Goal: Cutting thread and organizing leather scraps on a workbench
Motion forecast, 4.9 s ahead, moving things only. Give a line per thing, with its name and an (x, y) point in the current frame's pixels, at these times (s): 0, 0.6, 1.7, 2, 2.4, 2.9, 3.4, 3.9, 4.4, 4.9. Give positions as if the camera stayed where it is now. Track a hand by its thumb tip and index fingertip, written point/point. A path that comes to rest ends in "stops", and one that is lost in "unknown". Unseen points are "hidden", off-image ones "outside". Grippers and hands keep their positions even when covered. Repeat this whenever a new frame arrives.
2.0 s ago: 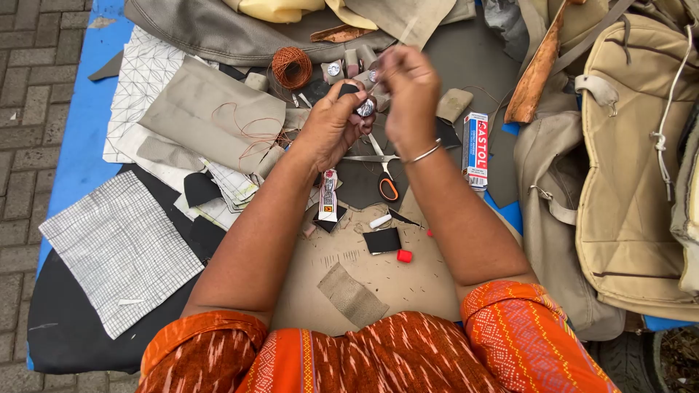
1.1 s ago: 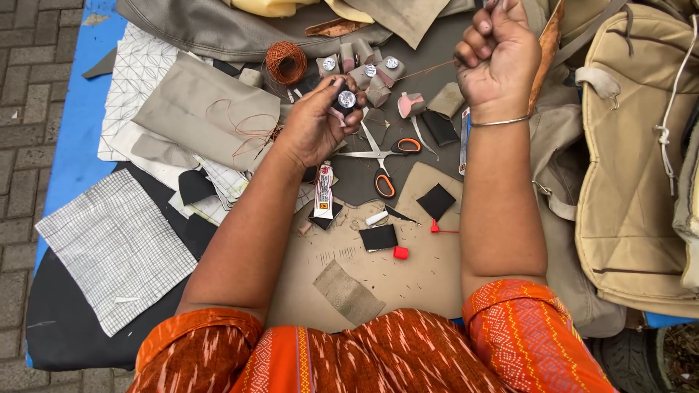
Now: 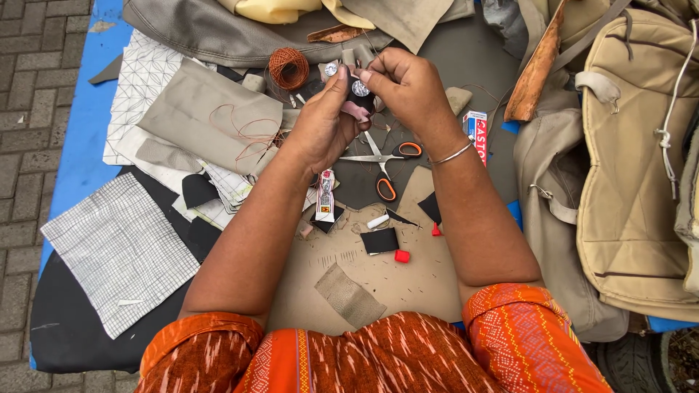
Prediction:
black leather piece with silver button: (358, 96) (357, 95) (339, 87) (342, 87) (327, 85) (324, 79) (335, 77) (320, 96) (305, 81) (298, 75)
orange and black scissors: (383, 160) (383, 160) (383, 160) (383, 160) (383, 160) (383, 160) (383, 160) (383, 160) (389, 151) (399, 137)
long needle with orange thread: (371, 55) hidden (379, 49) (378, 45) (372, 60) (363, 98) (354, 132) (346, 162) stops
left hand: (341, 66)/(359, 71) (341, 62)/(366, 79) (329, 63)/(333, 68) (334, 67)/(334, 69) (305, 59)/(325, 65) (313, 69)/(313, 68) (330, 70)/(329, 58) (314, 93)/(311, 87) (315, 94)/(287, 68) (302, 85)/(284, 60)
right hand: (363, 74)/(375, 84) (372, 85)/(362, 77) (361, 90)/(366, 92) (371, 79)/(375, 80) (361, 76)/(356, 82) (391, 79)/(376, 78) (366, 120)/(353, 118) (390, 145)/(385, 137) (402, 175)/(412, 150) (414, 144)/(398, 137)

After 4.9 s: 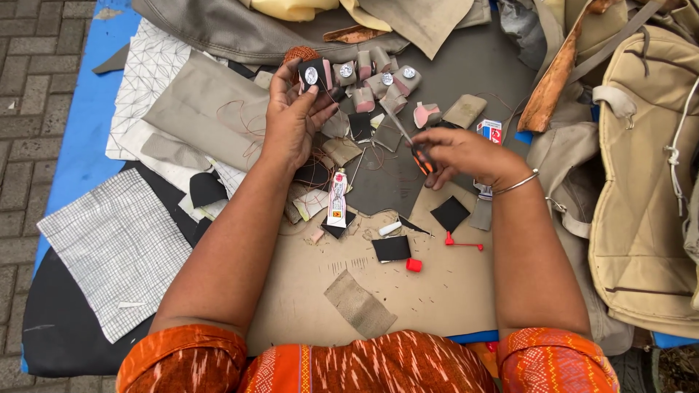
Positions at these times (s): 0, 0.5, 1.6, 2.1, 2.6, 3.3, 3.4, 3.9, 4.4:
black leather piece with silver button: (312, 76) (321, 82) (342, 90) (355, 102) (361, 112) (363, 113) (363, 112) (361, 111) (356, 110)
orange and black scissors: (413, 145) (400, 123) (406, 119) (394, 133) (384, 136) (384, 132) (383, 133) (403, 111) (382, 136)
left hand: (316, 87)/(299, 61) (334, 103)/(310, 59) (341, 113)/(325, 73) (340, 111)/(318, 80) (348, 123)/(346, 104) (350, 125)/(349, 108) (350, 127)/(349, 108) (349, 122)/(345, 102) (342, 113)/(335, 94)
right hand: (427, 153)/(411, 145) (410, 128)/(390, 123) (419, 112)/(407, 130) (400, 120)/(396, 140) (384, 136)/(380, 134) (384, 136)/(380, 136) (384, 136)/(379, 135) (407, 114)/(396, 109) (386, 134)/(376, 131)

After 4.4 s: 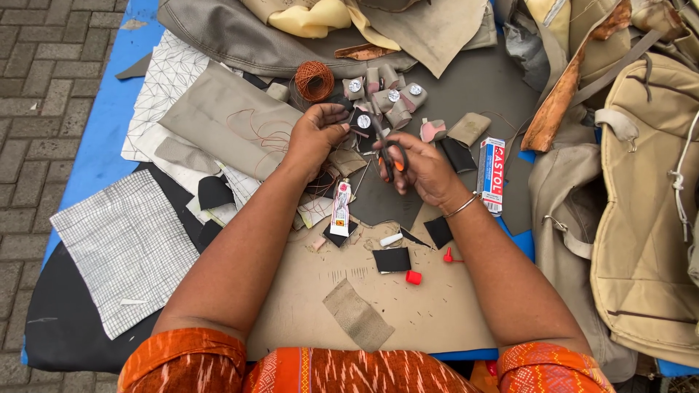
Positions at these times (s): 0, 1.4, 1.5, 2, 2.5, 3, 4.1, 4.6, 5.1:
left hand: (348, 125)/(342, 107) (348, 124)/(341, 107) (348, 125)/(340, 107) (347, 127)/(336, 100) (346, 126)/(314, 81) (347, 127)/(309, 86) (349, 127)/(325, 93) (347, 127)/(312, 86) (351, 148)/(355, 134)
right hand: (390, 146)/(380, 144) (380, 154)/(375, 155) stops

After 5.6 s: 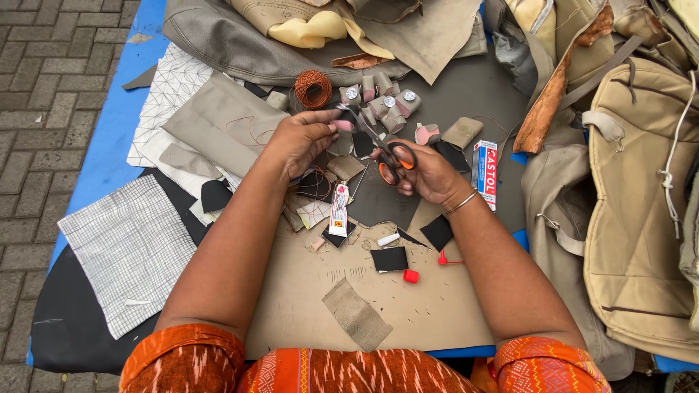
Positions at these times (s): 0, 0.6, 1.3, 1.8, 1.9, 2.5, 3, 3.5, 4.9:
black leather piece with silver button: (345, 120) (343, 112) (339, 106) (349, 105) (354, 106) (363, 117) (373, 127) (369, 141) (369, 141)
orange and black scissors: (384, 147) (378, 150) (383, 157) (386, 156) (386, 155) (382, 155) (382, 156) (408, 134) (407, 131)
left hand: (339, 128)/(340, 110) (343, 127)/(331, 108) (332, 119)/(333, 101) (341, 138)/(345, 112) (343, 140)/(347, 115) (346, 146)/(352, 125) (358, 155)/(365, 133) (343, 136)/(347, 103) (336, 117)/(332, 92)
right hand: (394, 147)/(382, 148) (387, 150)/(375, 146) (393, 150)/(373, 163) (396, 155)/(380, 152) (395, 155)/(380, 151) (391, 154)/(376, 151) (391, 154)/(377, 155) (406, 132)/(398, 126) (383, 156)/(380, 156)

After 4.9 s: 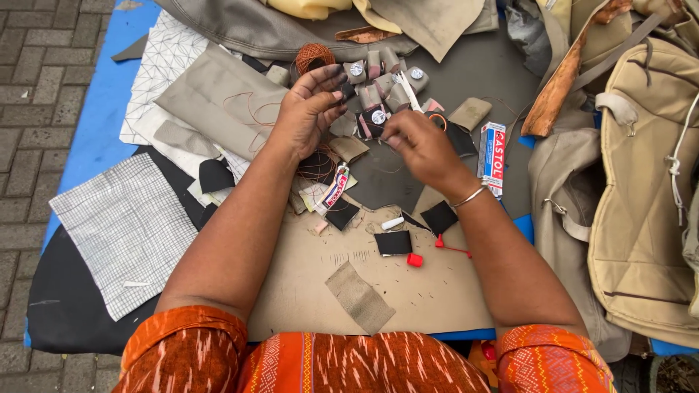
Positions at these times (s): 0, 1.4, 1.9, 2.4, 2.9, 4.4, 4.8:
long needle with orange thread: hidden (489, 24) (501, 22) (516, 22) (563, 26) (403, 125) (410, 108)
left hand: (341, 95)/(337, 68) (378, 120)/(383, 122) (379, 127)/(377, 126) (378, 125)/(378, 124) (367, 121)/(365, 118) (386, 127)/(383, 125) (383, 130)/(386, 126)
right hand: (390, 137)/(387, 137) (471, 42)/(471, 43) (481, 38)/(483, 42) (494, 37)/(496, 41) (535, 38)/(540, 37) (395, 123)/(396, 120) (411, 106)/(408, 104)

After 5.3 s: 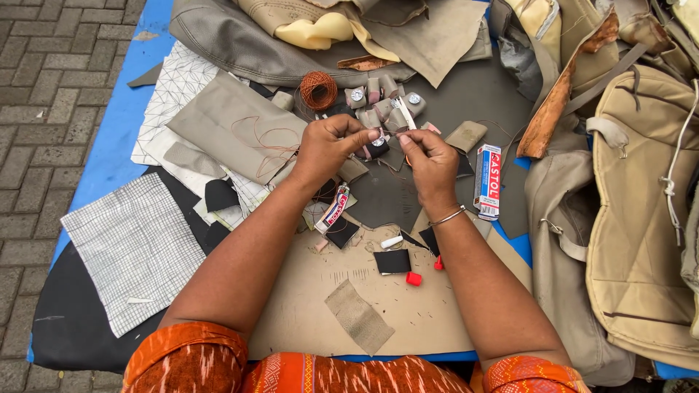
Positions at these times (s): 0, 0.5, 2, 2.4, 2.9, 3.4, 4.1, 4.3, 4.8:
long needle with orange thread: (395, 134) (391, 140) (391, 140) (399, 143) (398, 143) (385, 142) stops
left hand: (377, 133)/(371, 136) (383, 139)/(387, 129) (380, 150)/(381, 139) (385, 166)/(386, 153) (384, 163)/(387, 157) (375, 143)/(379, 139) (380, 145)/(384, 138) (383, 141)/(381, 140) (382, 142)/(375, 144)
right hand: (402, 135)/(400, 133) (392, 142)/(388, 144) (398, 139)/(395, 143) (405, 135)/(402, 138) (403, 137)/(401, 141) (391, 145)/(388, 149) (388, 150)/(388, 158) (388, 150)/(389, 157) (384, 148)/(387, 151)

